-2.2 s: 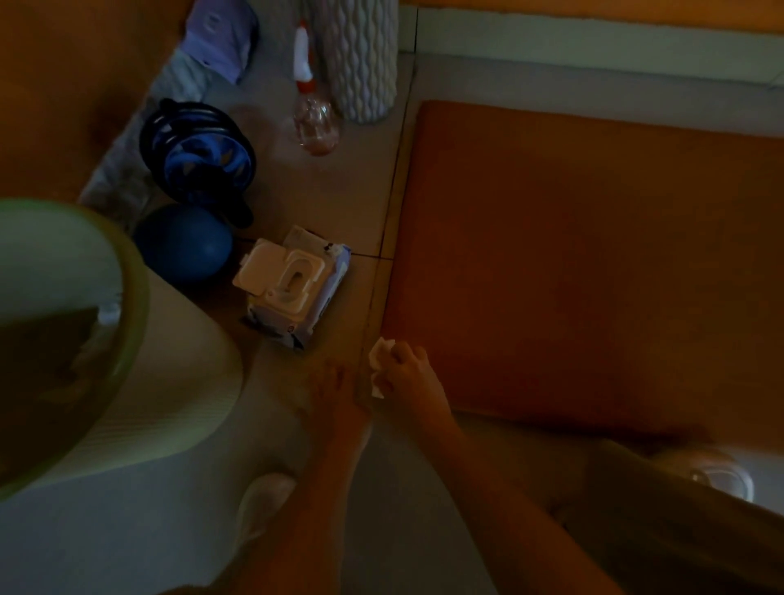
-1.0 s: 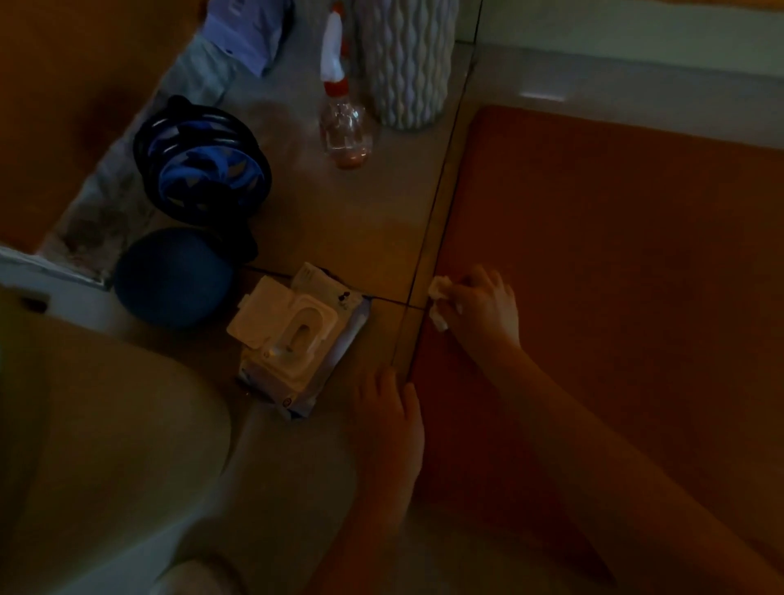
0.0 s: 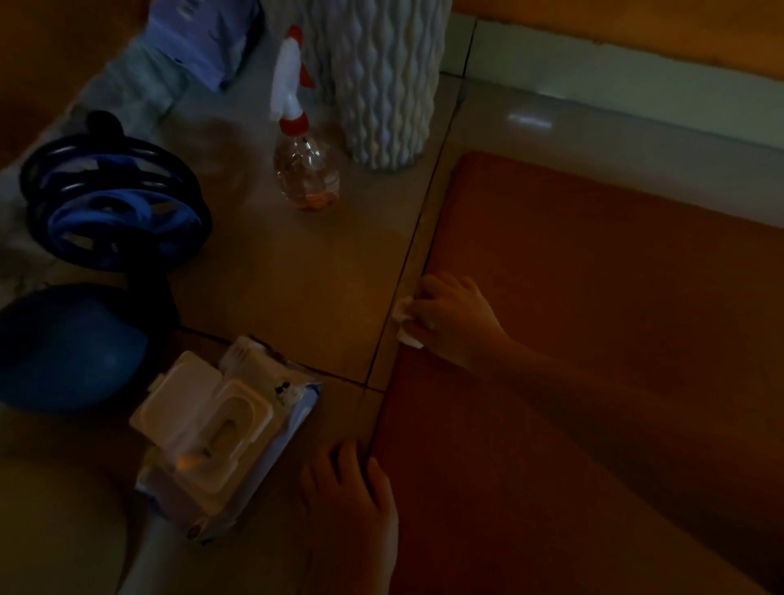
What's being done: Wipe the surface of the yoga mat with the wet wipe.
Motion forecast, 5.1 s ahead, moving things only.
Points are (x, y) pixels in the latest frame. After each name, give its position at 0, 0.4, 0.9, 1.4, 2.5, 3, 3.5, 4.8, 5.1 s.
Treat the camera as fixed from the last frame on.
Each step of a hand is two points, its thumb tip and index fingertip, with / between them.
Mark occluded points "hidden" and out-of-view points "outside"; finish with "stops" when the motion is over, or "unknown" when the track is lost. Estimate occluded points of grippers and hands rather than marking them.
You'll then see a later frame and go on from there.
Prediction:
crumpled white wet wipe: (407, 321) (402, 317) (440, 222) (431, 251) (480, 159) (488, 158) (489, 158) (515, 167) (514, 169)
left hand: (368, 465)/(354, 460) (388, 336)/(379, 349) (400, 333)/(390, 352) (392, 287)/(384, 302) (412, 276)/(399, 289) (482, 182)/(461, 167) (483, 189)/(460, 180) (482, 191)/(458, 181) (479, 199)/(459, 183)
right hand: (405, 329)/(409, 318) (406, 314)/(408, 314) (442, 223)/(440, 215) (440, 253)/(433, 250) (492, 146)/(492, 151) (504, 144)/(501, 154) (500, 156)/(498, 160) (530, 155)/(521, 170) (521, 158)/(521, 172)

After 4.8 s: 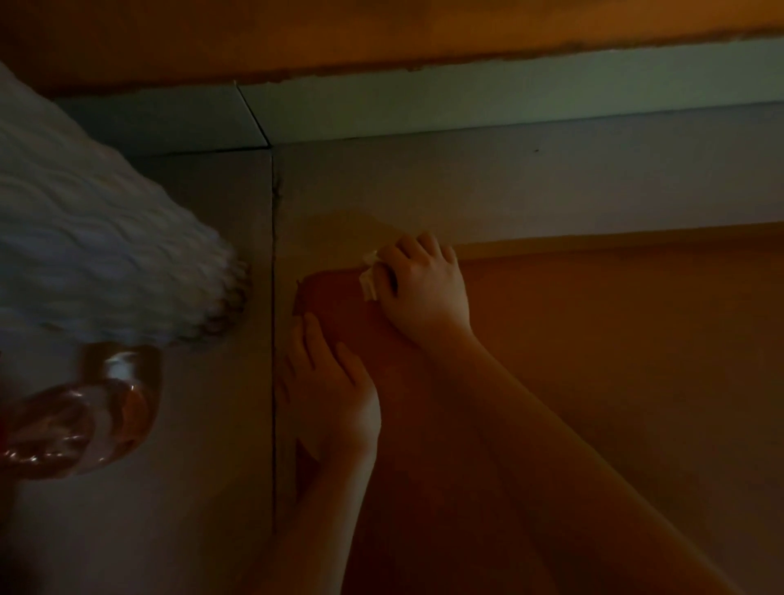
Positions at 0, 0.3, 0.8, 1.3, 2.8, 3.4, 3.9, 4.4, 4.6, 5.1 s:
crumpled white wet wipe: (370, 276) (370, 275) (348, 274) (377, 273) (547, 254) (619, 249) (724, 239) (756, 236) (758, 235) (763, 232)
left hand: (334, 343)/(306, 320) (336, 348)/(307, 322) (339, 343)/(319, 320) (341, 344)/(316, 319) (490, 307)/(469, 276) (570, 274)/(546, 258) (568, 276)/(545, 256) (579, 283)/(554, 257) (681, 253)/(659, 235) (705, 252)/(683, 250)
right hand: (379, 263)/(381, 267) (372, 266)/(383, 270) (349, 259)/(350, 266) (384, 268)/(381, 272) (560, 254)/(546, 261) (643, 243)/(625, 253) (749, 246)/(730, 246) (781, 237)/(762, 236) (782, 234)/(765, 232) outside/(769, 233)

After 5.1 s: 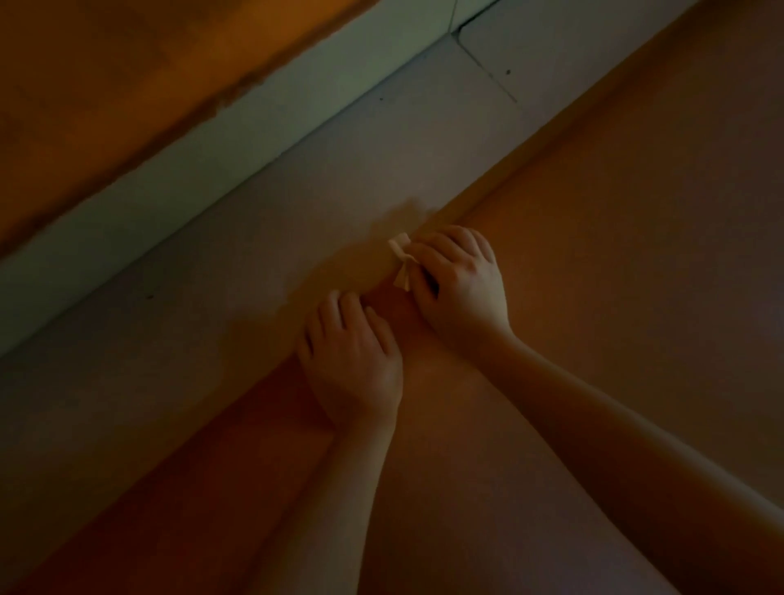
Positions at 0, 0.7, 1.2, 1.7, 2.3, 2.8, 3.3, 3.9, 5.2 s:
crumpled white wet wipe: (402, 259) (408, 260) (484, 198) (500, 179) (503, 179) (510, 178) (566, 128) (586, 111) (626, 85)
left hand: (361, 314)/(354, 309) (364, 310)/(353, 306) (362, 312)/(347, 304) (371, 312)/(355, 298) (454, 239)/(438, 241) (463, 230)/(432, 227) (472, 231)/(442, 223) (540, 146)/(514, 150) (556, 138)/(516, 155)
right hand: (415, 257)/(410, 252) (424, 257)/(413, 250) (504, 199)/(483, 184) (517, 186)/(507, 161) (519, 185)/(509, 162) (530, 182)/(508, 168) (583, 136)/(561, 118) (601, 107)/(585, 97) (638, 105)/(622, 76)

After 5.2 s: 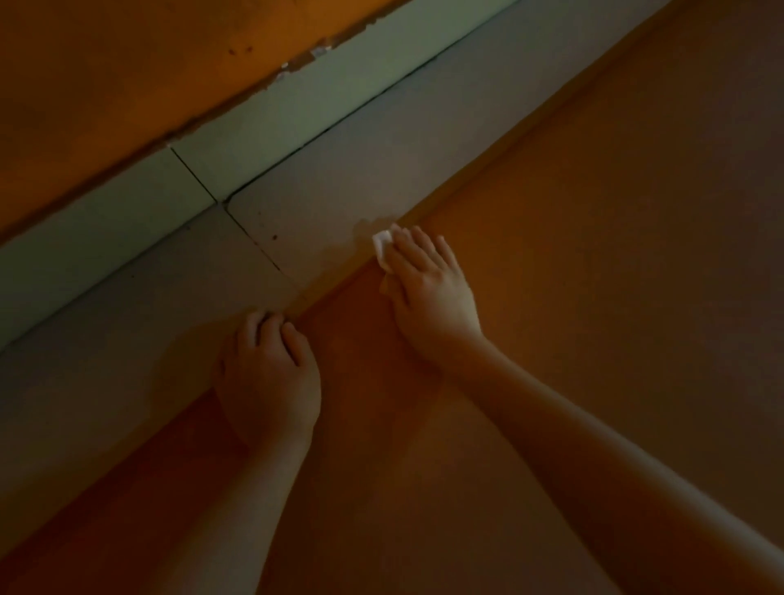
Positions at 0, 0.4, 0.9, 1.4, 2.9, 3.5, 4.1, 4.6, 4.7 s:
crumpled white wet wipe: (383, 252) (407, 223) (407, 223) (408, 221) (507, 149) (506, 139) (503, 141) (503, 144) (515, 134)
left hand: (283, 324)/(284, 322) (289, 326)/(286, 321) (356, 239)/(347, 252) (373, 253)/(371, 268) (374, 252)/(370, 265) (469, 149)/(450, 142) (469, 158)/(446, 164) (471, 152)/(445, 163) (470, 148)/(444, 162)
right hand: (395, 273)/(384, 240) (418, 230)/(413, 209) (419, 230)/(414, 209) (423, 230)/(417, 210) (518, 148)/(505, 137) (522, 142)/(508, 130) (521, 150)/(510, 135) (519, 153)/(502, 142) (538, 139)/(517, 131)

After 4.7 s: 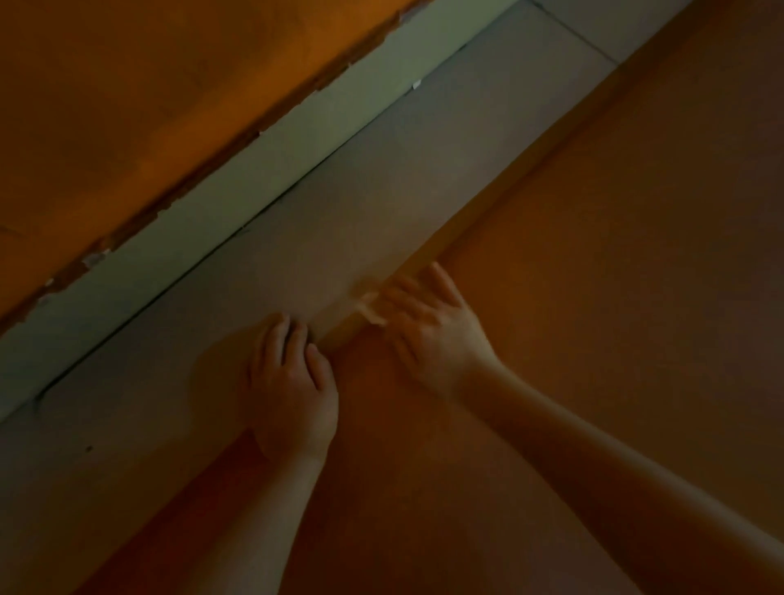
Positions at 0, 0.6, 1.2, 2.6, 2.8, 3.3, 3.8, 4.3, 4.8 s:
crumpled white wet wipe: (370, 309) (440, 243) (439, 243) (545, 145) (545, 147) (546, 144) (543, 148) (544, 148) (598, 97)
left hand: (306, 343)/(299, 327) (306, 348)/(299, 331) (404, 257)/(398, 260) (408, 258)/(395, 262) (408, 261)/(393, 264) (488, 174)/(468, 172) (510, 175)/(488, 178) (512, 174)/(488, 179) (510, 167)/(483, 175)
right hand: (391, 324)/(379, 295) (458, 250)/(448, 234) (454, 248)/(445, 233) (560, 157)/(541, 146) (561, 151)/(543, 141) (565, 149)/(547, 139) (564, 156)/(547, 142) (563, 155)/(547, 143) (617, 108)/(593, 98)

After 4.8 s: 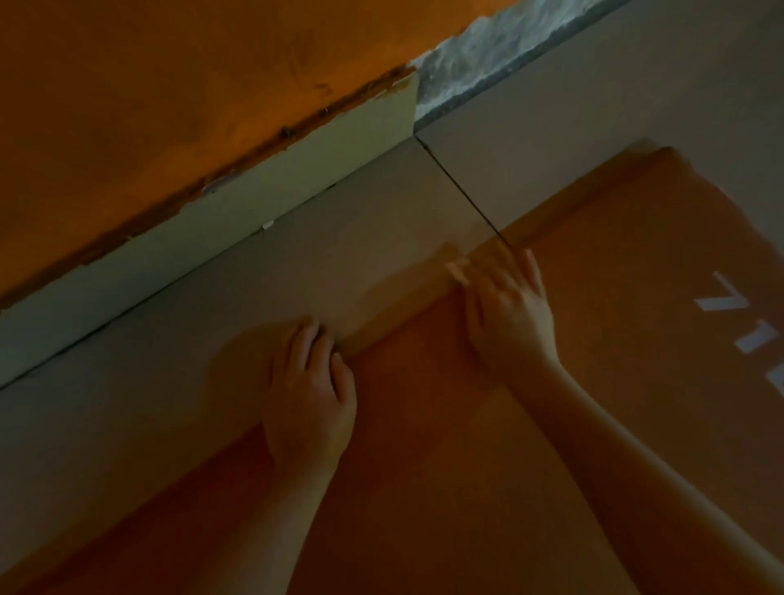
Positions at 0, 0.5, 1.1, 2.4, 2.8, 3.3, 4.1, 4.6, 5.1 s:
crumpled white wet wipe: (459, 271) (518, 235) (519, 235) (539, 221) (608, 172) (616, 165) (646, 149) (682, 157) (728, 190)
left hand: (330, 352)/(324, 336) (330, 353)/(323, 336) (338, 349)/(329, 340) (473, 247)/(454, 249) (478, 247)/(456, 251) (571, 209)/(556, 227) (586, 200)/(559, 222) (586, 200)/(559, 220) (586, 208)/(558, 221)
right hand: (474, 291)/(458, 268) (538, 250)/(529, 228) (536, 255)/(527, 227) (554, 233)/(533, 227) (624, 182)/(611, 168) (629, 179)/(622, 162) (669, 150)/(641, 152) (706, 171)/(685, 154) (743, 208)/(726, 196)

